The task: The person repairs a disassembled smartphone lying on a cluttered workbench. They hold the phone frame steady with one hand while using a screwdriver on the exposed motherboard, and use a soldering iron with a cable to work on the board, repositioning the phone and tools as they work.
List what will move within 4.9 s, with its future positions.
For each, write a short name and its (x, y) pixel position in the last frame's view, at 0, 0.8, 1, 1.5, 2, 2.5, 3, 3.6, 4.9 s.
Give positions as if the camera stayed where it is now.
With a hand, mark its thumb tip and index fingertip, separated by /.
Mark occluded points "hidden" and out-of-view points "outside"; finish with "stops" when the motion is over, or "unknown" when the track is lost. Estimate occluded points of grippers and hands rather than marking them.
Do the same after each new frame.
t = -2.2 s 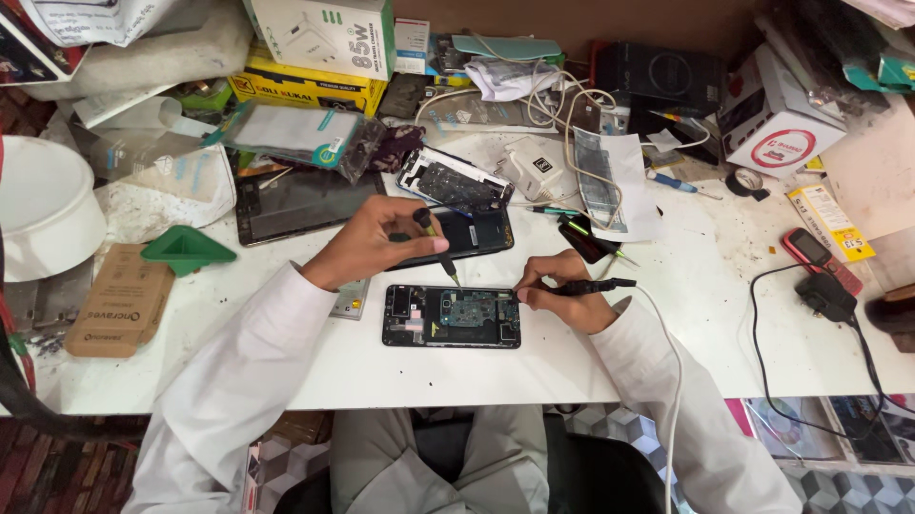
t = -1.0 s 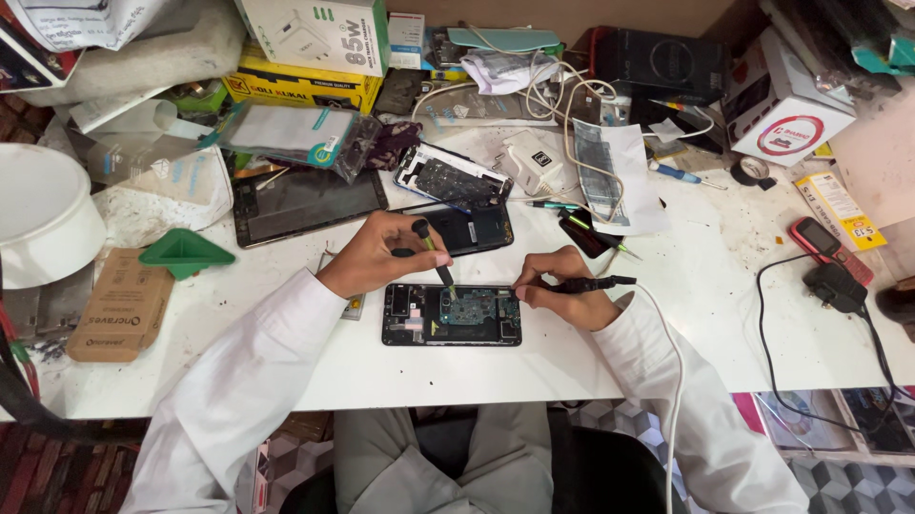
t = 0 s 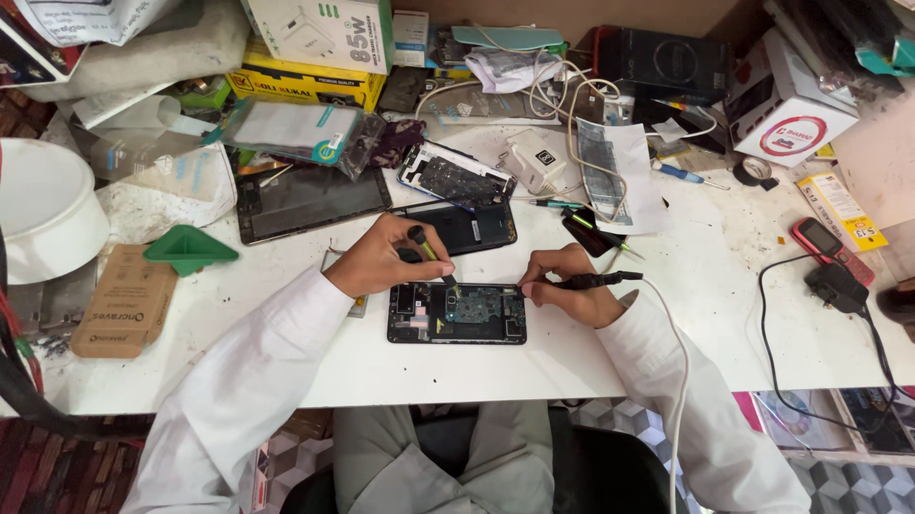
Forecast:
right hand: (532, 292)/(531, 294) (535, 291)/(532, 293) (536, 291)/(534, 294) (538, 291)/(538, 295) (540, 293)/(541, 296) (538, 293)/(538, 296) (541, 292)/(542, 296) (547, 290)/(549, 295) (552, 296)/(554, 300)

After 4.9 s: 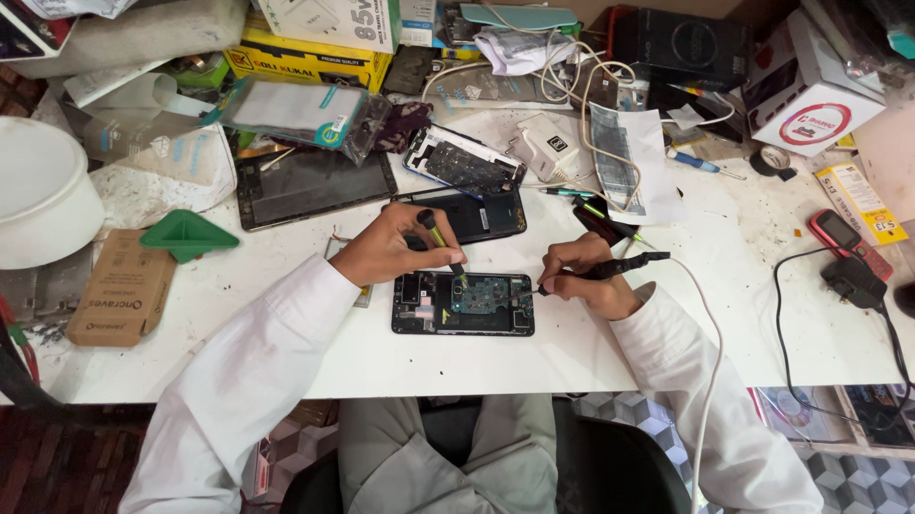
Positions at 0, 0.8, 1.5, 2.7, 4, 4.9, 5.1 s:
black soldering iron with white cable: (602, 270) (597, 271) (601, 269) (598, 271) (581, 282) (586, 281) (587, 278)
right hand: (558, 286)/(560, 291) (553, 286)/(555, 292) (560, 287)/(554, 289) (553, 290)/(549, 293) (531, 293)/(531, 295) stops

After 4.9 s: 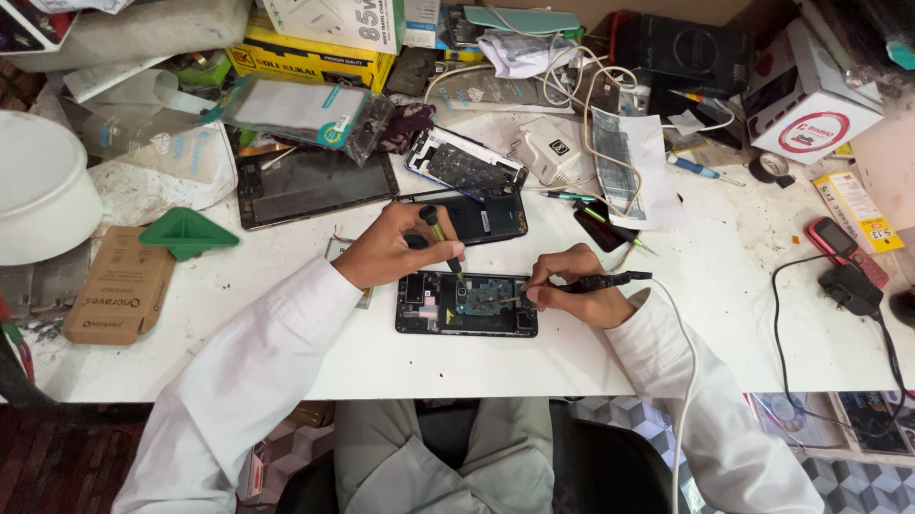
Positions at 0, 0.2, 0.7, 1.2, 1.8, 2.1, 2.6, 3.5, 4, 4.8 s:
black soldering iron with white cable: (585, 284) (586, 282) (585, 279) (582, 279) (587, 278) (589, 277) (590, 276) stops
right hand: (534, 294)/(537, 300) (535, 293)/(536, 297) (535, 285)/(534, 291) (531, 287)/(535, 292) (536, 284)/(536, 290) stops

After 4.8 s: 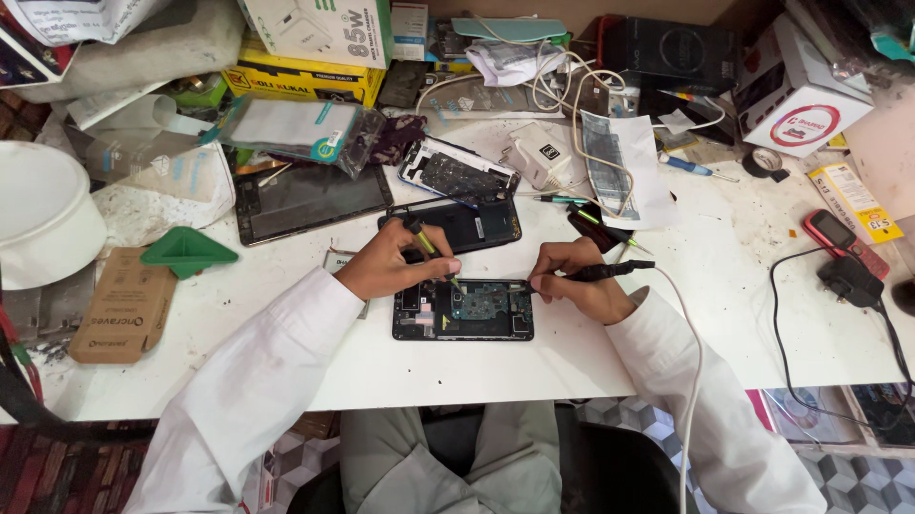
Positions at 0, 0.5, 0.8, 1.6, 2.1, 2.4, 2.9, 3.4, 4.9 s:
black soldering iron with white cable: (592, 273) (593, 272) (591, 274) (589, 273) (589, 272) (589, 273) (588, 274) (587, 274) (564, 256)
right hand: (538, 282)/(542, 290) (542, 284)/(543, 291) (541, 284)/(543, 289) (539, 283)/(542, 290) (540, 284)/(542, 290) (541, 285)/(543, 290) (540, 285)/(542, 291) (537, 286)/(539, 290) (521, 291)/(517, 271)

